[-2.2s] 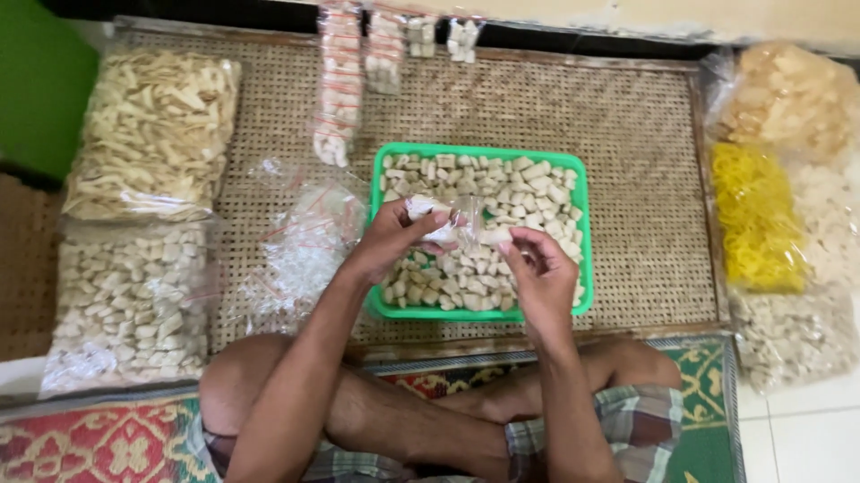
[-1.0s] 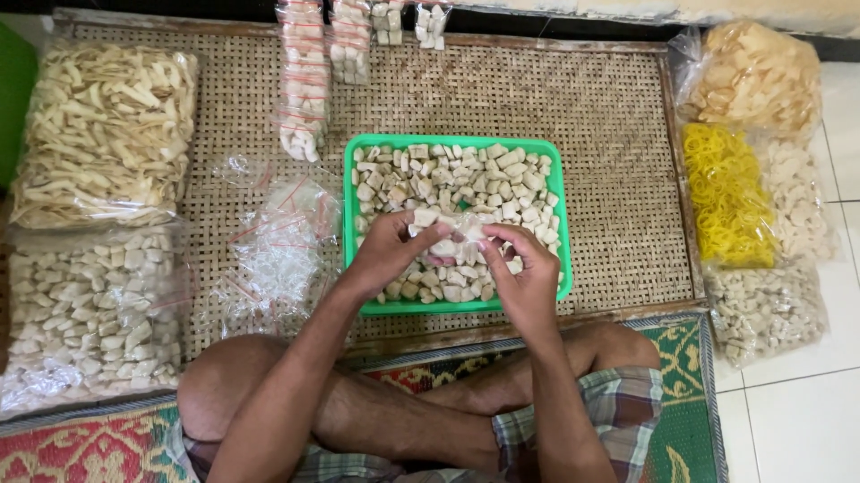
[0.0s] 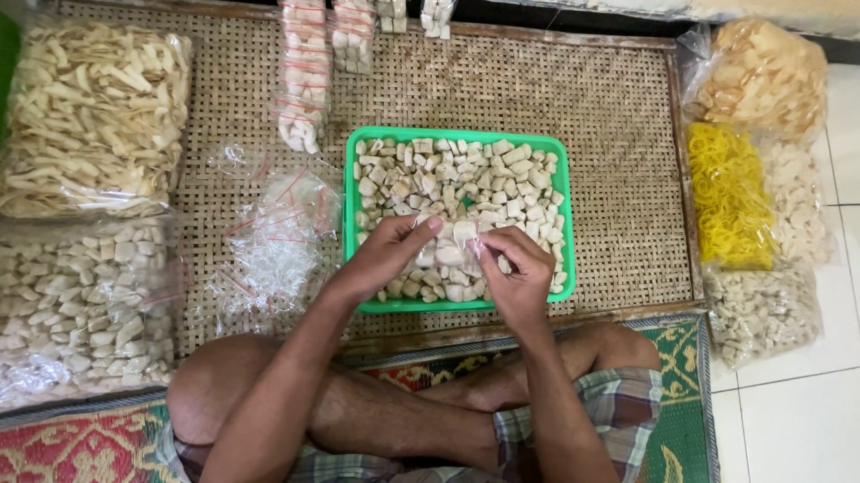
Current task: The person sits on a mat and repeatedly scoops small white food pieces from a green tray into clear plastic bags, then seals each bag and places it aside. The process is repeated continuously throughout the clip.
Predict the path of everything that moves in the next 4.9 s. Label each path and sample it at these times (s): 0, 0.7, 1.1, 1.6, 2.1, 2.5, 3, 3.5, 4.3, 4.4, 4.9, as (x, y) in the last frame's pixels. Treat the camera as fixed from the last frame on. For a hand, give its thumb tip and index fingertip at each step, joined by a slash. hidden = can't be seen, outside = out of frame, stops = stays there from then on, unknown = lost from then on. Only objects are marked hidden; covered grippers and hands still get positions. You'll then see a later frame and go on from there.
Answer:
small clear zip bag of white pieces: (447, 243) (431, 263) (424, 267) (407, 225) (412, 231) (413, 232) (428, 241) (420, 249) (426, 263) (428, 261) (439, 264)
small white food piece: hidden hidden hidden hidden hidden hidden (466, 236) (441, 247) hidden hidden hidden
left hand: (435, 220)/(429, 254) (441, 257)/(445, 228) (441, 255)/(445, 233) (416, 213)/(415, 190) (419, 219)/(422, 199) (417, 219)/(419, 200) (428, 231)/(433, 210) (432, 239)/(437, 218) (435, 235)/(450, 230) (435, 233)/(448, 230) (443, 248)/(449, 232)
right hand: (475, 242)/(474, 237) (462, 259)/(461, 262) (449, 257)/(445, 257) (420, 308)/(414, 294) (420, 316)/(419, 305) (406, 320)/(401, 318) (476, 243)/(472, 231) (453, 248)/(445, 238) (457, 263)/(446, 241) (454, 262)/(454, 235) (470, 243)/(466, 215)

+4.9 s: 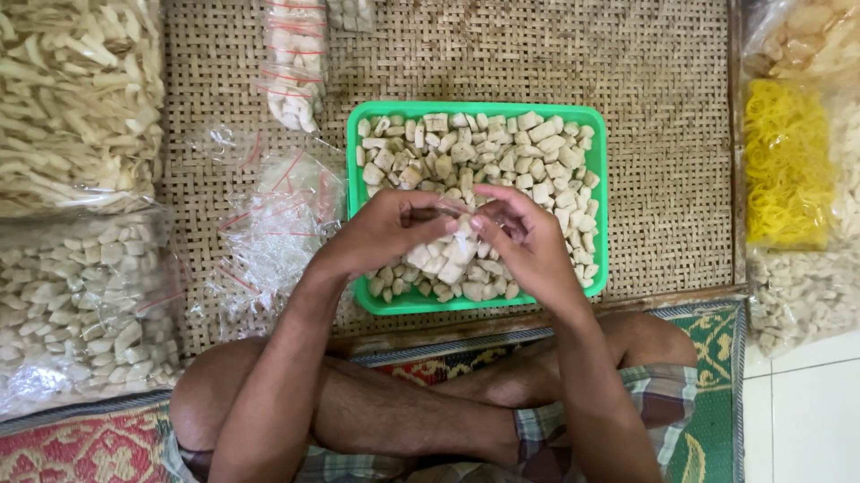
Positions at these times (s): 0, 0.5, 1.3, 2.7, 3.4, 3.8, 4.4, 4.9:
small clear zip bag of white pieces: (445, 248) (448, 236) (438, 247) (412, 194) (418, 206) (418, 215) (447, 232) (451, 244)
left hand: (449, 232)/(456, 211) (448, 197)/(464, 194) (437, 213)/(454, 212) (394, 178)/(404, 157) (417, 195)/(422, 166) (419, 199)/(424, 163) (437, 217)/(452, 187) (445, 222)/(471, 197)
right hand: (479, 224)/(475, 191) (473, 233)/(477, 182) (479, 215)/(448, 224) (484, 198)/(471, 177) (408, 270)/(412, 262) (405, 278)/(402, 269) (507, 228)/(501, 212) (490, 225)/(489, 215)

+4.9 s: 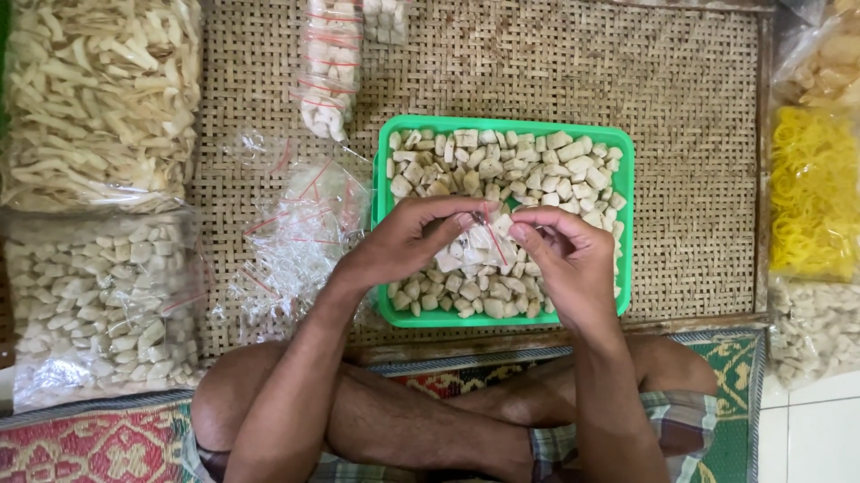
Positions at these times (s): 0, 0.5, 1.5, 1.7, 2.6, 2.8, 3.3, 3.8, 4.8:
small clear zip bag of white pieces: (476, 241) (478, 244) (480, 239) (481, 240) (482, 243) (477, 245) (446, 230) (434, 238) (280, 51)
left hand: (472, 219)/(498, 196) (492, 239)/(502, 208) (481, 210)/(492, 199) (483, 208)/(495, 194) (488, 219)/(496, 191) (483, 214)/(491, 199) (456, 199)/(459, 184) (443, 203)/(435, 189) (391, 170)/(379, 141)
right hand: (514, 225)/(514, 215) (496, 226)/(500, 216) (489, 225)/(491, 215) (491, 225)/(491, 215) (501, 234)/(503, 228) (499, 235)/(504, 204) (468, 213)/(470, 185) (454, 198)/(445, 191) (417, 30)/(412, 32)

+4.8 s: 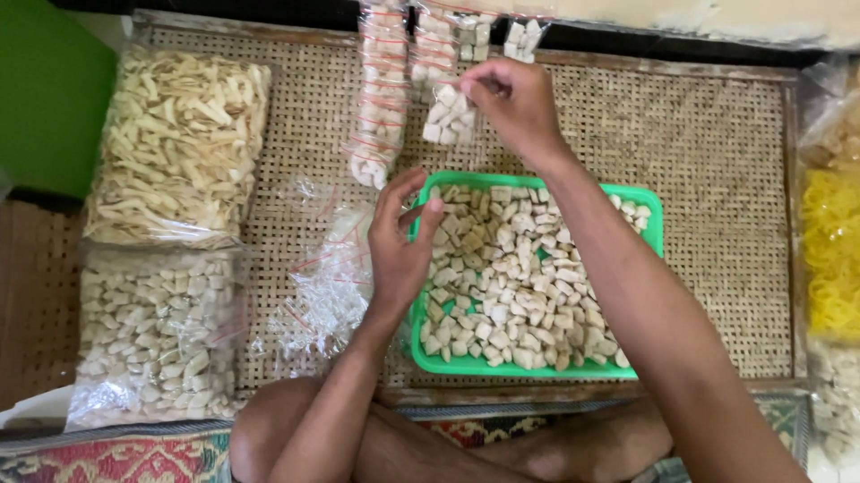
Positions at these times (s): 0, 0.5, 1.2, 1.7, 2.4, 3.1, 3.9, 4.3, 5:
small clear zip bag of white pieces: (449, 114) (424, 75) (445, 217) stops
small clear zip bag: hidden hidden hidden hidden hidden hidden (356, 326) (393, 302) (538, 330)
left hand: (437, 200)/(426, 175) (465, 211)/(465, 194) (469, 206)/(469, 189) (430, 220)/(441, 215) (336, 300)/(336, 286) (335, 321)/(329, 290) (357, 341)/(354, 335) (350, 327)/(323, 304) (497, 346)/(510, 331)
right hand: (463, 84)/(459, 86) (437, 81)/(436, 79) (445, 93)/(463, 72) (546, 284)/(549, 285) (499, 353)/(500, 349) (480, 358)/(484, 345) (379, 344)/(378, 300) (428, 324)/(424, 317) (566, 331)/(543, 338)

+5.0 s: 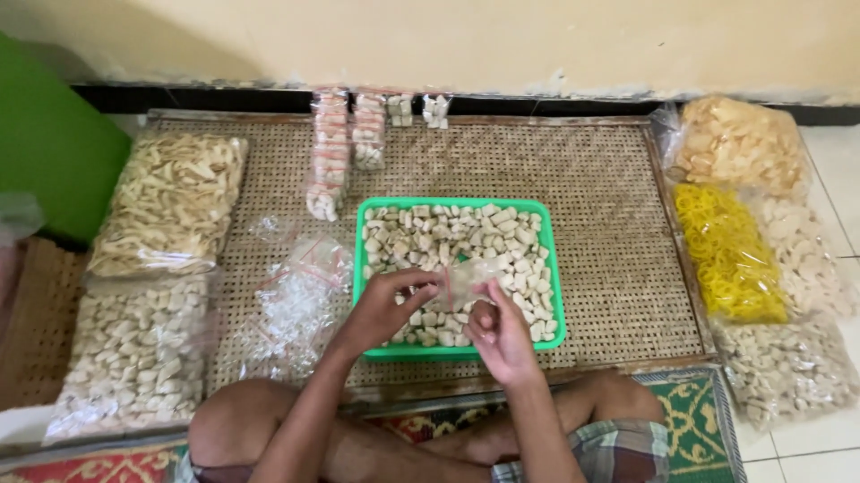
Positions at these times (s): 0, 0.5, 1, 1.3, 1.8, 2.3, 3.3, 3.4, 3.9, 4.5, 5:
small clear zip bag: (470, 279) (462, 268) (451, 265) (469, 294) (457, 297) (464, 296) (461, 314) (448, 304) (414, 279) (443, 291) (463, 305)
left hand: (438, 290)/(447, 277) (450, 285)/(455, 282) (464, 295)/(460, 297) (438, 266)/(417, 236) (432, 289)/(444, 277) (435, 306)/(444, 257) (467, 336)/(473, 287) (468, 324)/(460, 285) (452, 282)/(423, 269) (463, 295)/(442, 270) (463, 311)/(465, 280)
right hand: (495, 282)/(478, 289) (458, 294)/(462, 282) (459, 292)/(456, 284) (478, 308)/(481, 289) (460, 320)/(472, 295) (497, 288)/(489, 282) (462, 308)/(453, 300) (461, 298)/(454, 286) (457, 259)/(458, 250) (486, 300)/(484, 281) (454, 318)/(445, 313)

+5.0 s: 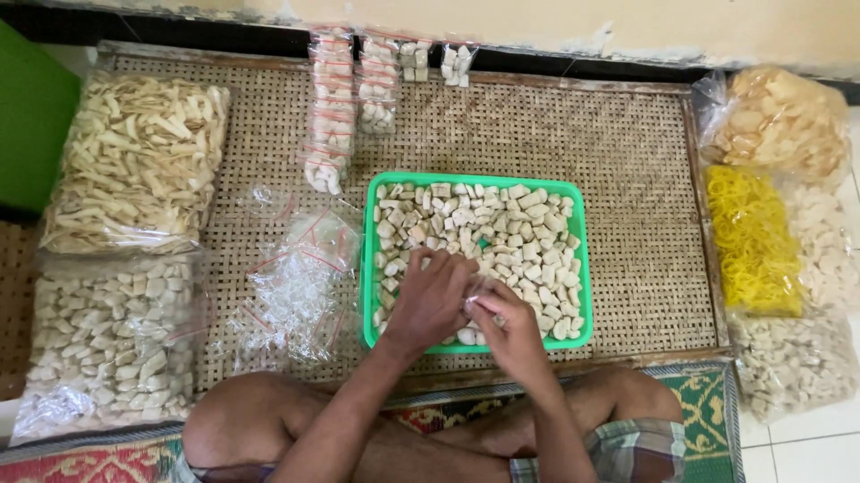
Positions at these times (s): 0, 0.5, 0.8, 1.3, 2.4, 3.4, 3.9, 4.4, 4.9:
small clear zip bag: (473, 295) (482, 281) (481, 282) (472, 284) (396, 219) (441, 258) (461, 288) stops
small white food piece: (478, 279) (467, 283) (461, 287) hidden (373, 238) hidden hidden hidden hidden
small white food piece: hidden hidden hidden hidden hidden (457, 259) (461, 280) (456, 282) (460, 273)
left hand: (470, 298)/(476, 267) (455, 267)/(470, 260) (460, 263)/(473, 272) (459, 276)/(457, 270) (356, 216)/(375, 220) (438, 254)/(440, 245) (466, 286)/(465, 267) (447, 285)/(453, 263) (447, 292)/(455, 270)
right hand: (463, 309)/(453, 304) (508, 300)/(485, 283) (498, 295)/(471, 291) (493, 301)/(468, 288) (428, 244)/(430, 234) (465, 266)/(468, 253) (478, 294)/(477, 288) (482, 301)/(470, 286) (473, 302)/(456, 296)

